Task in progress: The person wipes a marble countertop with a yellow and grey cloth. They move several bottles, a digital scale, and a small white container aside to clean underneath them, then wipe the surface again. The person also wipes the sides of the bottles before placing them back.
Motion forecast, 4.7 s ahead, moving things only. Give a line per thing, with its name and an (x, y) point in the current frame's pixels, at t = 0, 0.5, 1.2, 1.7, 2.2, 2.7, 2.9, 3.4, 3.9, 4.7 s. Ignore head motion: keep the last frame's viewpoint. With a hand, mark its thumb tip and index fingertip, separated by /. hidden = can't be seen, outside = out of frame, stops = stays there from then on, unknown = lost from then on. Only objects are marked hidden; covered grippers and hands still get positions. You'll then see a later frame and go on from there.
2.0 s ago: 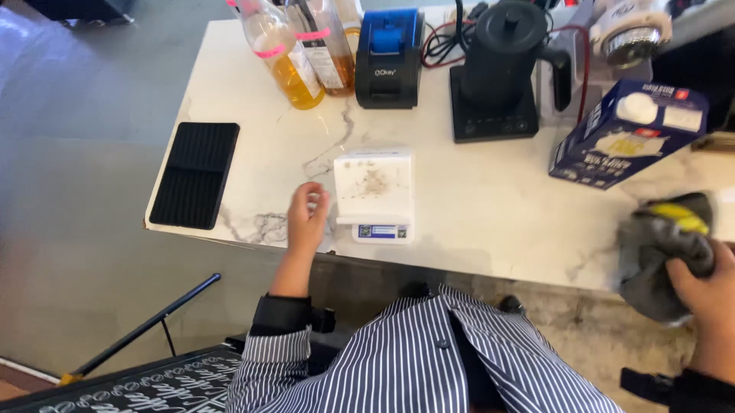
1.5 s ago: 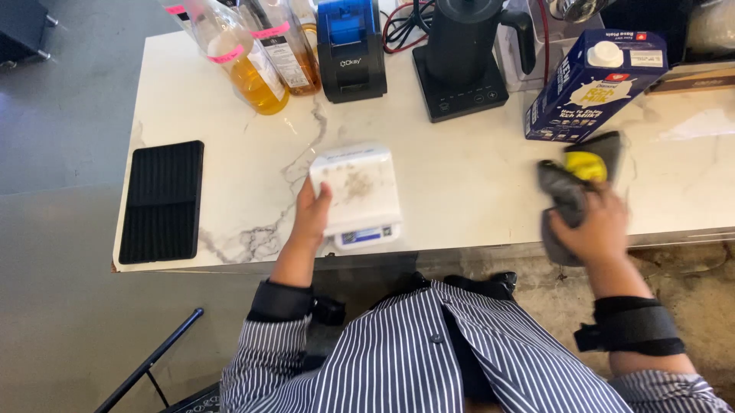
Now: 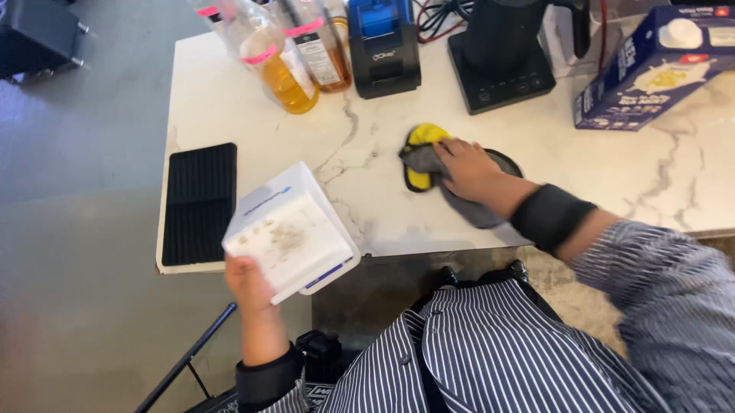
yellow and grey cloth: (454, 174) (639, 197) (684, 178) (499, 219) outside outside (722, 135) outside (724, 175) outside
white tablet stand: (292, 233) (392, 183) (401, 164) (396, 158) (389, 159) (416, 157) stops
left hand: (243, 258)/(248, 225) (349, 162)/(361, 150) (361, 145)/(368, 135) (360, 135)/(366, 131) (357, 140)/(360, 140) (360, 178)/(342, 168) (402, 179)/(393, 167) (507, 169)/(507, 161) (548, 196)/(553, 186) (503, 240)/(506, 231)
right hand: (446, 188)/(433, 149) (620, 202)/(643, 159) (661, 189)/(682, 152) (496, 235)/(475, 197) outside outside (697, 149)/(692, 116) outside (714, 196)/(694, 167) outside

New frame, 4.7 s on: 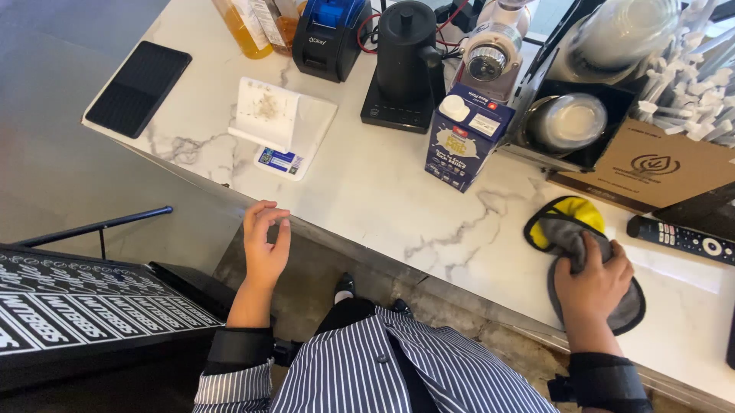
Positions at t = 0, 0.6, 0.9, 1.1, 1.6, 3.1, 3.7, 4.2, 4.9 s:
yellow and grey cloth: (582, 258) (580, 270) (513, 252) (460, 239) (337, 221) (457, 242) (435, 229) (428, 232) (391, 222)
black tablet: (139, 88) (139, 88) (139, 88) (139, 88) (139, 88) (142, 111) (141, 115) (137, 102) (231, 52)
left hand: (287, 222)/(287, 213) (234, 188)/(233, 179) (215, 187)/(218, 175) (223, 190)/(228, 171) (275, 191)/(273, 162) (144, 135)/(114, 123) (133, 141)/(117, 139) (127, 137)/(124, 129) (210, 109)/(209, 93)
right hand: (566, 260)/(584, 238) (565, 277)/(585, 261) (501, 266)/(516, 253) (446, 247)/(463, 238) (337, 236)/(329, 209) (438, 262)/(456, 250) (419, 250)/(433, 236) (412, 252)/(427, 235) (370, 237)/(386, 210)

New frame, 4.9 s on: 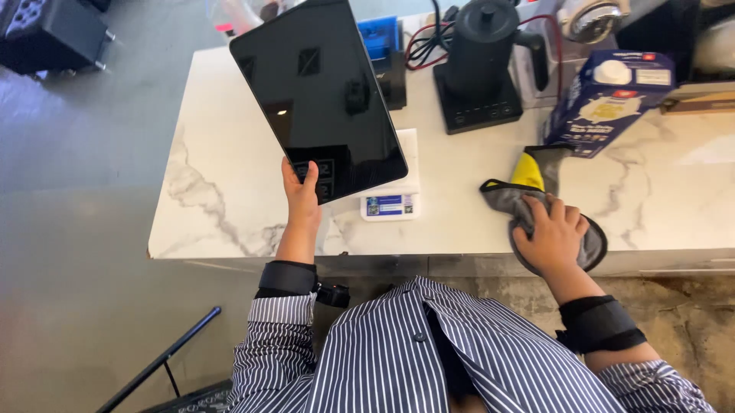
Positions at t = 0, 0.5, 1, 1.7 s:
yellow and grey cloth: (540, 206) (541, 206) (540, 207) (641, 198)
black tablet: (319, 98) (352, 91) (370, 105) (360, 99)
left hand: (313, 163)/(300, 149) (336, 152)/(325, 140) (337, 157)/(336, 152) (328, 161)/(330, 157)
right hand: (519, 230)/(527, 198) (519, 230)/(526, 199) (520, 231)/(526, 201) (614, 219)/(631, 201)

